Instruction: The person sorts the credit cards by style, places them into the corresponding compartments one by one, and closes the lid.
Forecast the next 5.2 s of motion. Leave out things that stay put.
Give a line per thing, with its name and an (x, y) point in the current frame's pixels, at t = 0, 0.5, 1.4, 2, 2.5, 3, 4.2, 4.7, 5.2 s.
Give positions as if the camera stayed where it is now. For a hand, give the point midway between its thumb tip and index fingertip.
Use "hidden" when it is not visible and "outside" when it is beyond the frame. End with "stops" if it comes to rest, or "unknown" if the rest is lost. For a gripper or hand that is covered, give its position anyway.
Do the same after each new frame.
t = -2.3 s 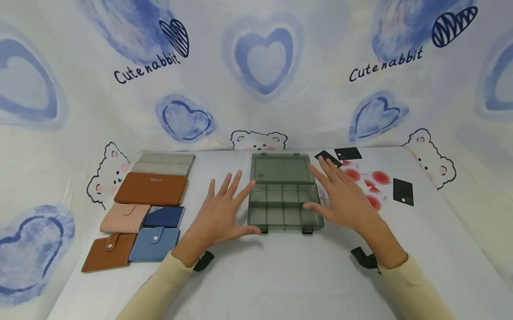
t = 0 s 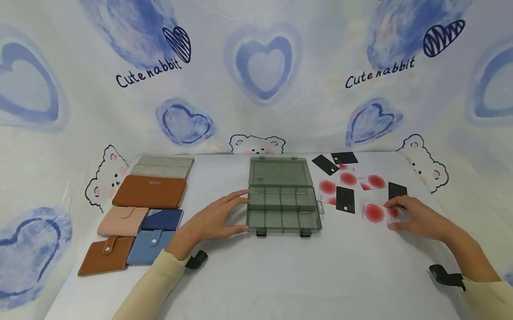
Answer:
red and white card: (380, 213) (373, 203) (293, 189) (275, 198) (264, 199) stops
right hand: (387, 220) (386, 205) (301, 187) (281, 194) (273, 199) (271, 200) (374, 179) (376, 190) (377, 191)

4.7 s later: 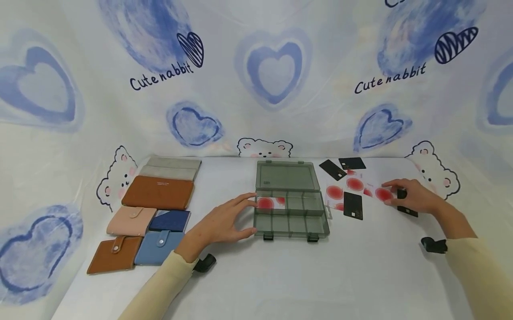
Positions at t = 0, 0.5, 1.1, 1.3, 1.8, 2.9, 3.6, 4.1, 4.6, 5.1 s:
red and white card: (379, 193) (379, 192) (368, 183) (340, 184) (285, 199) (270, 204) stops
red and white card: (355, 181) (355, 181) (355, 181) (355, 181) (355, 181) (355, 181) (355, 183) (366, 189) (368, 189) (358, 185)
right hand: (384, 196) (386, 197) (382, 183) (352, 183) (292, 198) (300, 191) (349, 176) (372, 190) (373, 194) (371, 182)

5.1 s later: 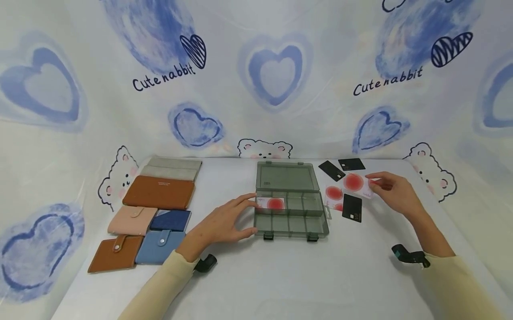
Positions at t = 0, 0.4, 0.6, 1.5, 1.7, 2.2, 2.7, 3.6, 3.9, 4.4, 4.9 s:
red and white card: (358, 185) (312, 186) (293, 195) (271, 201) stops
black chip card: (404, 203) (404, 203) (404, 203) (404, 203) (404, 203) (404, 203) (404, 203) (390, 213) (380, 212) (380, 211) (384, 210)
right hand: (370, 182) (322, 183) (302, 190) (280, 203) (280, 205) (320, 186) (391, 189) (398, 212) (385, 213) (387, 213) (389, 215)

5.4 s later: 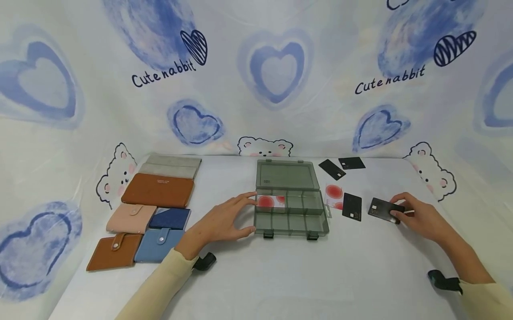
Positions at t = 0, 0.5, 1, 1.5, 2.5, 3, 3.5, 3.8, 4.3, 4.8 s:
black chip card: (386, 211) (351, 195) (289, 209) (274, 221) stops
right hand: (393, 210) (360, 195) (294, 206) (278, 220) (278, 217) (328, 172) (336, 170) (338, 171) (340, 176) (341, 171)

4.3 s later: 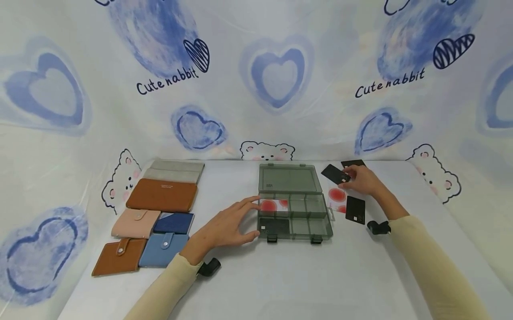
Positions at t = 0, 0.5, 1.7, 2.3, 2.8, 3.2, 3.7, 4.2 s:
black chip card: (336, 174) (335, 174) (292, 211) (278, 224) (274, 224) stops
right hand: (342, 178) (343, 173) (299, 208) (286, 223) (282, 226) (280, 227) (301, 200) (344, 169)

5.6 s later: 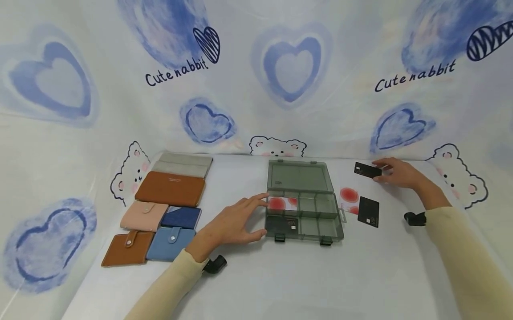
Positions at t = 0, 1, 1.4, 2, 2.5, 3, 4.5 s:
black chip card: (368, 170) (368, 173) (349, 178) (301, 213) (287, 225) (283, 226) (282, 227)
right hand: (375, 172) (376, 171) (357, 177) (307, 211) (292, 225) (288, 229) (364, 208)

